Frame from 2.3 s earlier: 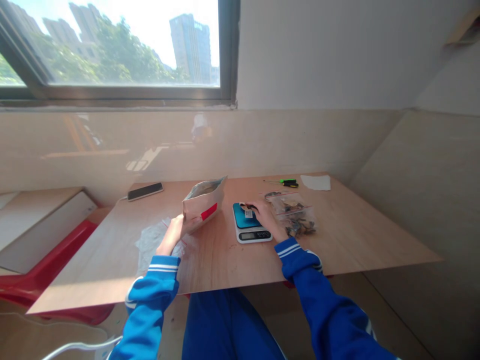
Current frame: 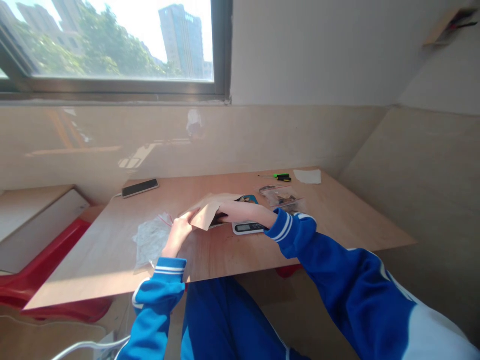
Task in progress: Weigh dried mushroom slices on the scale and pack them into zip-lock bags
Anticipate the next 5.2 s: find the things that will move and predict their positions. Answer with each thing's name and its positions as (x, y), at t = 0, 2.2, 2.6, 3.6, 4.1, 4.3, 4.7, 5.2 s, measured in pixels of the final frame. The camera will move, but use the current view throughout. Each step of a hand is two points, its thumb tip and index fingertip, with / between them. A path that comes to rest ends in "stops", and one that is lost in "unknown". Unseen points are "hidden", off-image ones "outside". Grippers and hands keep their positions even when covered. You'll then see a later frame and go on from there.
brown paper pouch with red label: (208, 212) (204, 204) (210, 197) (206, 202) (204, 202) (204, 202) (204, 202) (190, 187)
left hand: (197, 225)/(200, 209) (196, 220)/(198, 209) (200, 216)/(197, 211) (197, 218)/(198, 209) (193, 222)/(199, 209) (197, 219)/(198, 209) (197, 219)/(198, 210) (186, 205)/(183, 209)
right hand: (216, 220)/(207, 221) (220, 208)/(210, 214) (257, 208)/(255, 200) (219, 208)/(212, 216) (210, 177)/(210, 183) unknown

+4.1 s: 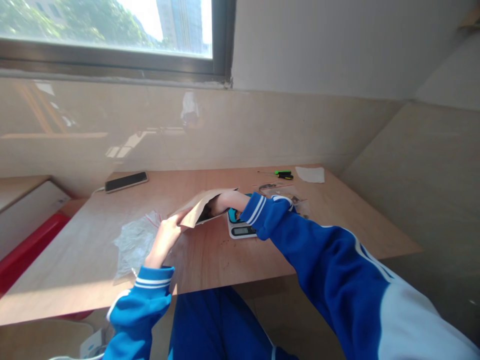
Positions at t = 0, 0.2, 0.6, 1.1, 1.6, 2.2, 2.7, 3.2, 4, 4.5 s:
brown paper pouch with red label: (195, 210) (195, 209) (195, 209) (177, 189) stops
clear zip-lock bag: hidden hidden hidden hidden hidden (147, 242) (184, 234) (215, 234) (200, 232) (204, 238)
left hand: (184, 225)/(192, 210) (189, 222)/(191, 209) (189, 221)/(190, 210) (177, 204)/(174, 208) (169, 206)/(157, 202) (162, 236)/(153, 231) (188, 244)/(183, 227) (219, 253)/(216, 231) (193, 237)/(190, 230) (199, 234)/(196, 231)

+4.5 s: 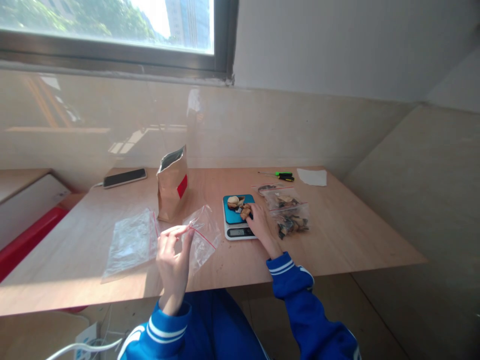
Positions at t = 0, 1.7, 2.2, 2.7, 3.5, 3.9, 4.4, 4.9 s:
clear zip-lock bag: (197, 238) (206, 233) (205, 232) (208, 229) (203, 226) (204, 228) (217, 231) (218, 231)
dried mushroom slices: (241, 207) (236, 204) (237, 203) (233, 189) (237, 211) (238, 201) (205, 249) (212, 275)
left hand: (191, 234)/(189, 231) (192, 226)/(192, 221) (191, 227)/(193, 223) (195, 222)/(194, 222) (186, 221)/(187, 227) (188, 221)/(189, 225) (192, 218)/(195, 219) unknown
right hand: (248, 214)/(244, 206) (231, 208)/(232, 196) (235, 204)/(237, 198) (236, 192)/(236, 185) (235, 213)/(234, 202) (237, 203)/(235, 194) (220, 210)/(209, 191) (236, 209)/(238, 206)

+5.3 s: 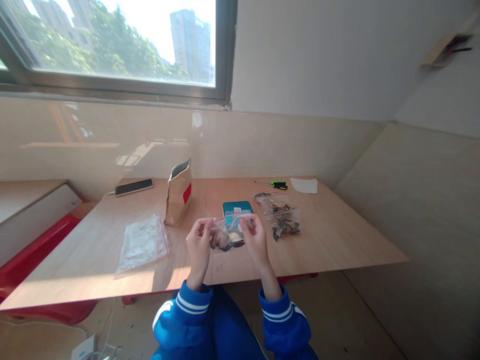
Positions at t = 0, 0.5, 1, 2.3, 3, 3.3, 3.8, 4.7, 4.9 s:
clear zip-lock bag: (227, 233) (231, 235) (234, 238) (232, 234) (233, 240) (233, 238) (231, 245) (233, 249) (234, 247)
dried mushroom slices: (227, 240) (229, 242) (231, 245) (231, 241) (230, 244) (232, 245) (231, 249) (231, 255) (233, 254)
left hand: (211, 219)/(213, 224) (203, 219)/(209, 220) (207, 227)/(206, 229) (208, 228)/(207, 228) (206, 228)/(205, 230) (208, 233)/(210, 228) (210, 233)/(212, 233) (208, 232)/(208, 234) (218, 235)/(216, 231)
right hand: (242, 220)/(244, 219) (261, 219)/(257, 221) (265, 222)/(262, 221) (256, 227)/(252, 227) (262, 228)/(261, 230) (257, 229)/(257, 225) (253, 231)/(249, 231) (257, 232)/(254, 235) (255, 231)/(251, 227)

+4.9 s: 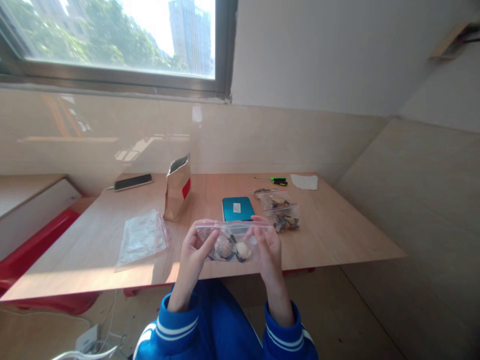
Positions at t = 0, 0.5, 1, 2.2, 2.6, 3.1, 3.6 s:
clear zip-lock bag: (233, 242) (232, 243) (232, 243) (234, 245) (232, 245) (231, 243) (264, 237)
dried mushroom slices: (231, 248) (229, 248) (231, 246) (232, 250) (231, 250) (231, 248) (266, 245)
left hand: (217, 230)/(214, 226) (219, 230)/(217, 231) (218, 229)/(216, 230) (235, 239)/(235, 239) (233, 237)/(232, 238) (231, 233)/(230, 233) (206, 225)/(217, 230)
right hand: (254, 226)/(250, 222) (245, 227)/(243, 226) (248, 227)/(246, 228) (240, 235)/(236, 227) (236, 236)/(234, 236) (234, 230)/(234, 233) (272, 217)/(272, 213)

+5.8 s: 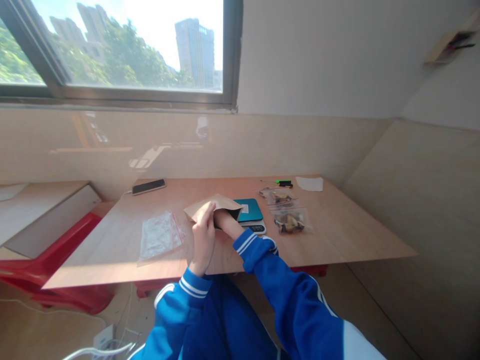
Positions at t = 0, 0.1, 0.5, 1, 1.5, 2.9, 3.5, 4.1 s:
brown paper pouch with red label: (214, 210) (214, 210) (210, 204) (208, 197) (211, 195) (214, 203) (212, 197) (215, 196)
dried mushroom slices: hidden hidden (225, 202) (253, 186) (247, 201) stops
dried mushroom slices: hidden hidden hidden hidden hidden hidden (240, 179) (249, 206)
left hand: (211, 216)/(216, 204) (207, 213)/(213, 202) (203, 200)/(208, 191) (199, 184)/(203, 178) (198, 184)/(203, 178) (213, 199)/(218, 190) (203, 192)/(207, 180) (204, 191)/(207, 180)

